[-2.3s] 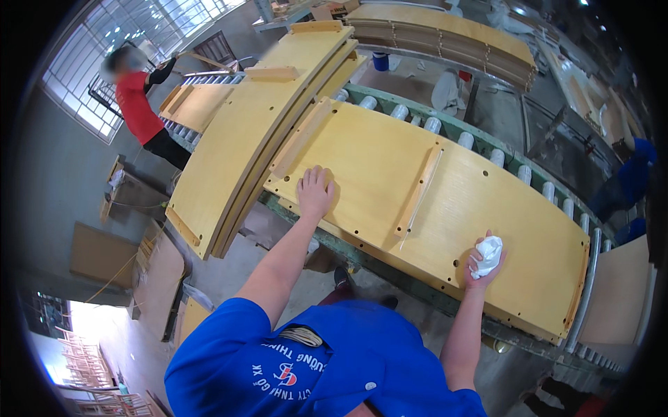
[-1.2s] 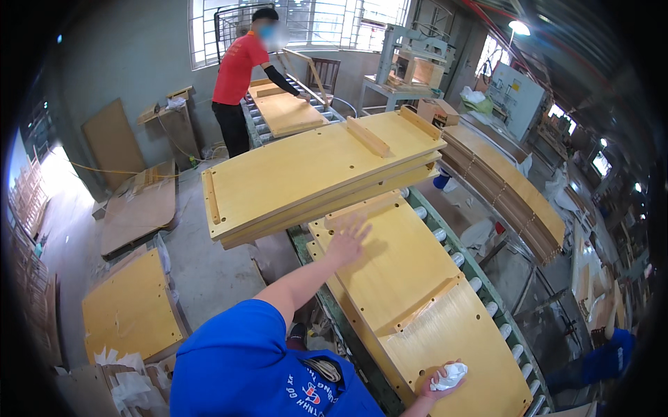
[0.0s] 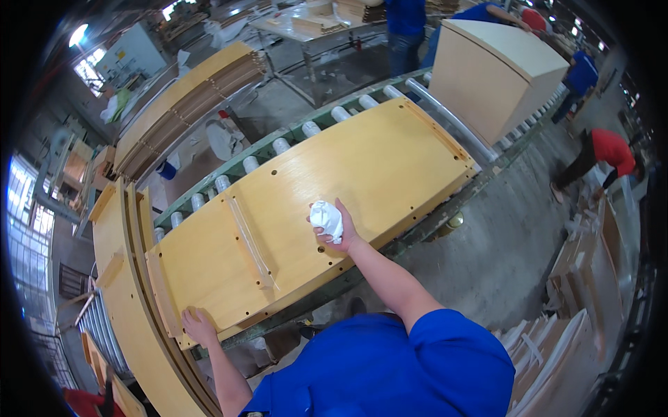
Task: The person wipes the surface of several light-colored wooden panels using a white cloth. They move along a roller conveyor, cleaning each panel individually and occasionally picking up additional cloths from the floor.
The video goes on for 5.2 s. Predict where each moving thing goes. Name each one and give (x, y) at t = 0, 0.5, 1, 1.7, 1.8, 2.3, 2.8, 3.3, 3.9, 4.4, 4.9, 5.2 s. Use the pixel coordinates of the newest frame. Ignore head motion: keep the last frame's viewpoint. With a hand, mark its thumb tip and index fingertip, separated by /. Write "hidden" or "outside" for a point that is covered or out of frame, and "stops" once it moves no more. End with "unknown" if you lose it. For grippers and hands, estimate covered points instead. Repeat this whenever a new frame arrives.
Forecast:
white cloth: (327, 221) (328, 219) (338, 213) (318, 270) (310, 285) (287, 342) (249, 376) (199, 371) (233, 416) outside outside outside
left hand: (196, 308)/(184, 306) (196, 311)/(185, 308) (200, 308)/(190, 307) (276, 336)/(269, 330) (299, 335)/(292, 325) (287, 341)/(278, 331) (244, 379)/(250, 366) (201, 371)/(197, 362) (235, 414)/(228, 410) outside outside outside
right hand: (338, 197)/(313, 204) (339, 196)/(313, 202) (344, 193)/(319, 197) (311, 254)/(293, 264) (301, 268)/(286, 279) (276, 326)/(276, 332) (281, 346)/(283, 350) (321, 342)/(321, 341) (281, 367)/(281, 364) (299, 375)/(299, 369) (158, 385)/(142, 378) (169, 368)/(162, 355)

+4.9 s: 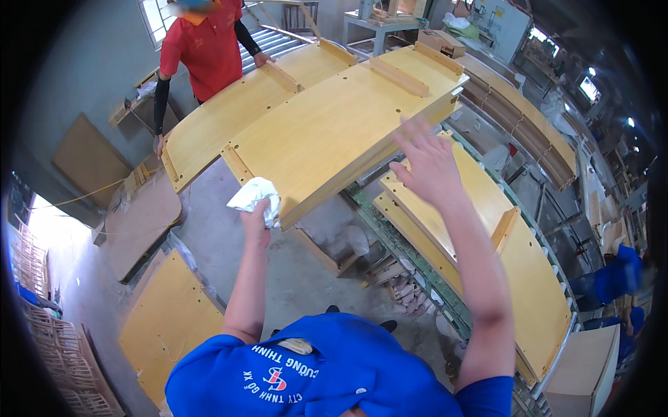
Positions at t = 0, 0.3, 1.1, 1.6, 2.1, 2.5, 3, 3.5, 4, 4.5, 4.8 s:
white cloth: (257, 198) (220, 230) (236, 218) (229, 224) (228, 218) (218, 211) (224, 200) (238, 173) (235, 155) (230, 170) (262, 166)
left hand: (264, 202)/(256, 190) (233, 228)/(228, 221) (244, 218)/(239, 209) (238, 222)/(232, 212) (237, 218)/(230, 208) (228, 212)/(219, 200) (237, 206)/(228, 191) (252, 182)/(243, 163) (248, 159)/(239, 145) (243, 171)/(236, 160) (272, 167)/(265, 158)
right hand: (397, 173)/(399, 148) (392, 178)/(397, 166) (371, 231)/(376, 218) (359, 266)/(359, 251) (354, 274)/(353, 257) (360, 301)/(359, 286) (356, 307)/(356, 292) (362, 314)/(362, 300) (373, 322)/(373, 314) stops

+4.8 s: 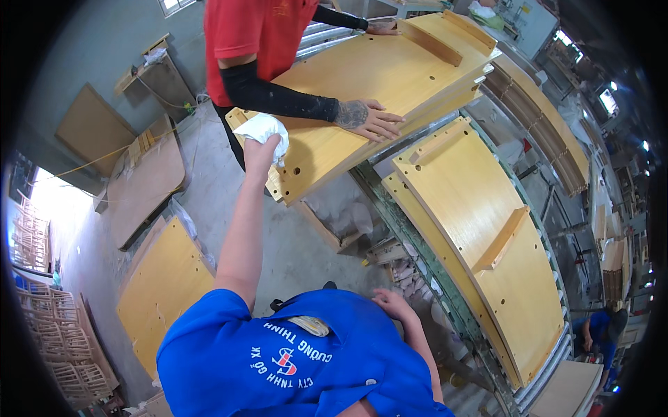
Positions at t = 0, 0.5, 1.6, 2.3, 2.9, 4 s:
white cloth: (264, 133) (278, 138) (266, 135) stops
light wooden panel with cleats: (498, 243) (498, 243) (485, 243) (505, 251) (438, 125) (376, 69)
left hand: (275, 135)/(267, 125) (307, 164)/(295, 146) (447, 251)/(451, 261) (461, 261)/(463, 270) (344, 105)/(363, 131) (362, 135)/(342, 121)
right hand: (371, 301)/(372, 291) (430, 301)/(430, 296) (538, 257)/(538, 264) (562, 270)/(556, 278) (531, 159)/(533, 179) (573, 239)/(568, 239)

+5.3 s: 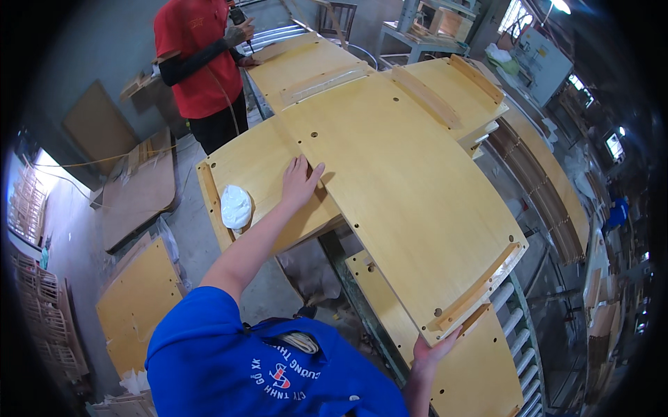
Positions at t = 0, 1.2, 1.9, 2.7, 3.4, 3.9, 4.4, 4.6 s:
light wooden panel with cleats: (350, 115) (305, 75) (303, 77) (280, 93) stops
left hand: (322, 166)/(305, 157) (302, 124)/(284, 124) (295, 125)/(281, 125) (228, 167)/(234, 154) (274, 250)/(290, 237) (236, 94)/(233, 65) (232, 186)/(225, 172) (233, 206)/(230, 193)
right hand: (460, 326)/(455, 310) (397, 239)/(390, 230) (379, 210)/(359, 217) (375, 279)/(362, 285) (286, 263)/(288, 252) (310, 300)/(317, 287) (314, 313)/(320, 300) (315, 304)/(317, 293)

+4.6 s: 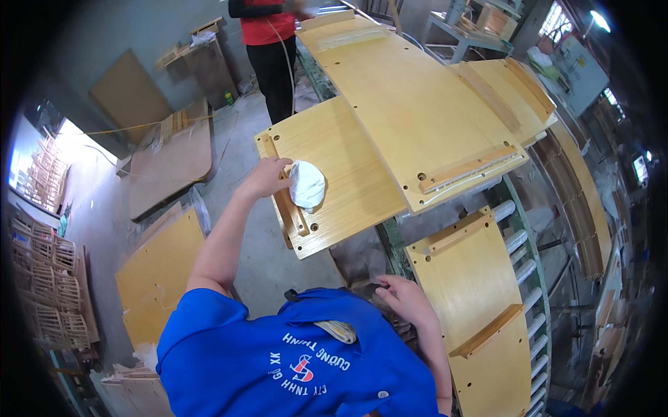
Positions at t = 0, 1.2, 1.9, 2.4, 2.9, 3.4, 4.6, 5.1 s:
white cloth: (307, 185) (319, 204) (386, 222) (396, 229) (361, 221) (441, 314) outside outside
left hand: (293, 182)/(288, 168) (305, 179)/(303, 187) (373, 207)/(370, 214) (382, 212)/(380, 217) (342, 203)/(341, 203) (431, 302)/(430, 300) outside outside
right hand: (380, 291)/(380, 280) (366, 258)/(360, 252) (394, 256)/(414, 235) (399, 261)/(408, 249) (432, 246)/(436, 240) (442, 312)/(440, 299) outside outside

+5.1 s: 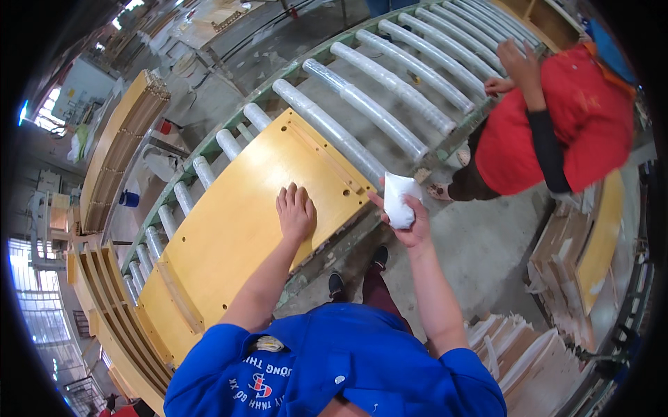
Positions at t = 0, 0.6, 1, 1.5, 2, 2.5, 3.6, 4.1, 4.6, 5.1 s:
white cloth: (400, 199) (317, 118) (306, 112) (304, 112) (313, 121) (343, 145) (386, 189) (386, 191) (326, 125) (304, 121)
right hand: (407, 196)/(390, 180) (314, 114)/(316, 107) (300, 110)/(303, 103) (298, 111)/(303, 103) (307, 120)/(315, 111) (337, 144)/(341, 140) (379, 189)/(383, 182) (386, 188)/(385, 177) (324, 120)/(328, 118) (300, 123)/(305, 114)

